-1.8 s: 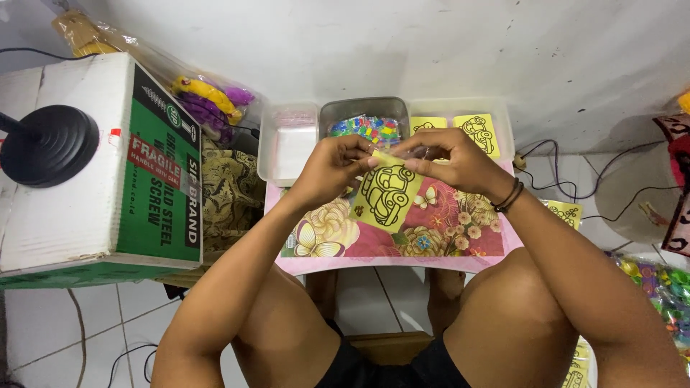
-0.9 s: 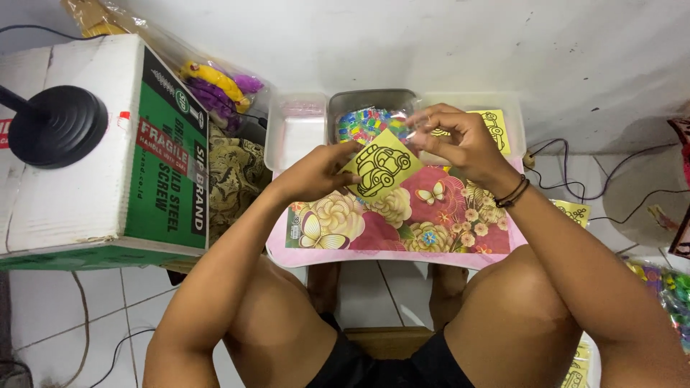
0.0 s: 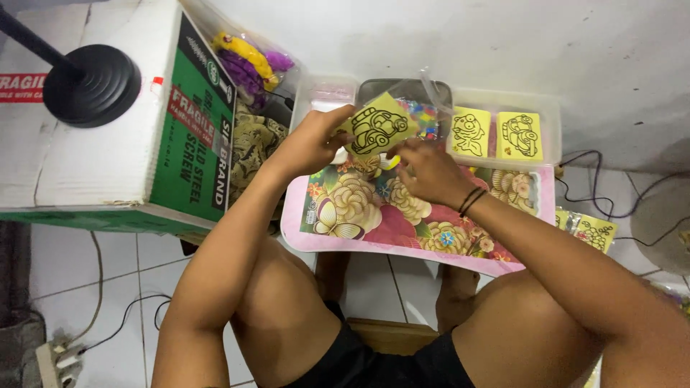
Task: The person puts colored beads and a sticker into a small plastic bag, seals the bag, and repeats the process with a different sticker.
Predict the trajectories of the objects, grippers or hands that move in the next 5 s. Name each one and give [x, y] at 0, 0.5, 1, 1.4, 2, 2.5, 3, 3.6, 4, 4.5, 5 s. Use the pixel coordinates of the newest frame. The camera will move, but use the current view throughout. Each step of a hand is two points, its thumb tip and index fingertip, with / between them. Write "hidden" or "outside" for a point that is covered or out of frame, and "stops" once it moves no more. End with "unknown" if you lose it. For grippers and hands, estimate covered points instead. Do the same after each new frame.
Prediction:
clear plastic bag with yellow car sticker: [381, 125] [382, 129] [387, 131] [387, 132] [388, 135] [400, 156] [407, 176] [405, 173] [404, 182] stops
left hand: [352, 139]/[360, 120] [355, 141]/[359, 128] [358, 143]/[366, 128] [357, 146]/[368, 125] [364, 155]/[368, 134] [367, 168]/[383, 140] [375, 180]/[397, 155] [378, 169]/[392, 155] [381, 174]/[397, 159] stops
right hand: [397, 172]/[399, 164] [379, 189]/[372, 172] [379, 179]/[375, 171] [373, 167]/[392, 180] [413, 121]/[416, 125] [497, 99]/[498, 96] [445, 147]/[450, 129] [443, 169]/[439, 161] [443, 188]/[437, 182] [447, 192]/[438, 189] [438, 198]/[434, 192]

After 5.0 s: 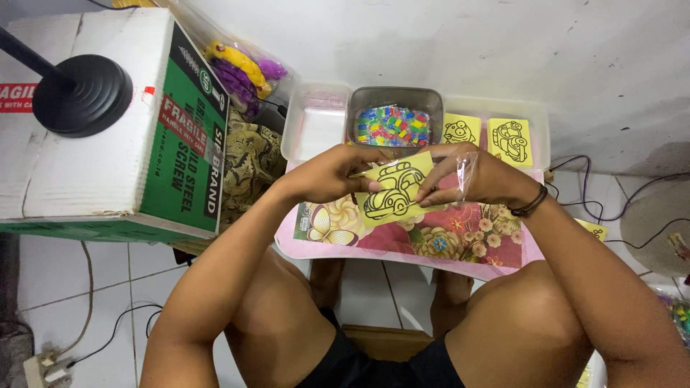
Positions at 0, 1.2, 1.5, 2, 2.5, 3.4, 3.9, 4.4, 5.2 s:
clear plastic bag with yellow car sticker: [396, 189] [400, 158] [398, 158] [410, 162] [401, 183] [396, 178] [400, 169] [374, 150] [361, 138]
left hand: [377, 180]/[391, 169] [373, 160]/[379, 145] [374, 160]/[378, 147] [376, 185]/[386, 166] [385, 176]/[382, 177] [378, 172]/[369, 175] [382, 187]/[365, 184] [357, 162]/[344, 162] [345, 151]/[332, 152]
right hand: [429, 206]/[425, 199] [455, 131]/[443, 151] [444, 154]/[432, 158] [446, 148]/[440, 137] [429, 160]/[428, 148] [444, 130]/[433, 146] [447, 128]/[435, 144] [434, 137]/[431, 143] [430, 139]/[424, 120]

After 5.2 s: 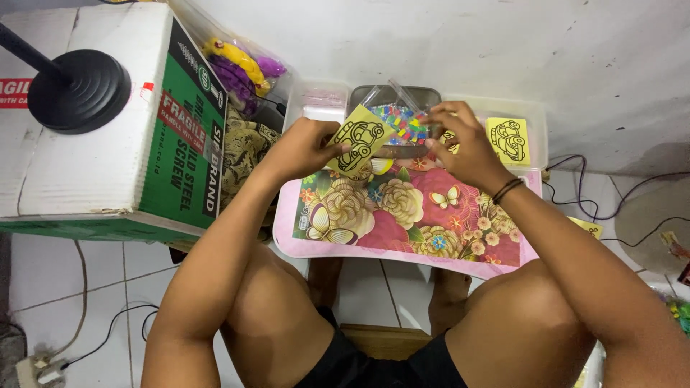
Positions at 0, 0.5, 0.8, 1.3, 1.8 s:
right hand: [430, 140]/[424, 120] [396, 179]/[378, 163] [386, 185]/[362, 168] [382, 188]/[369, 172] [375, 194]/[365, 175]

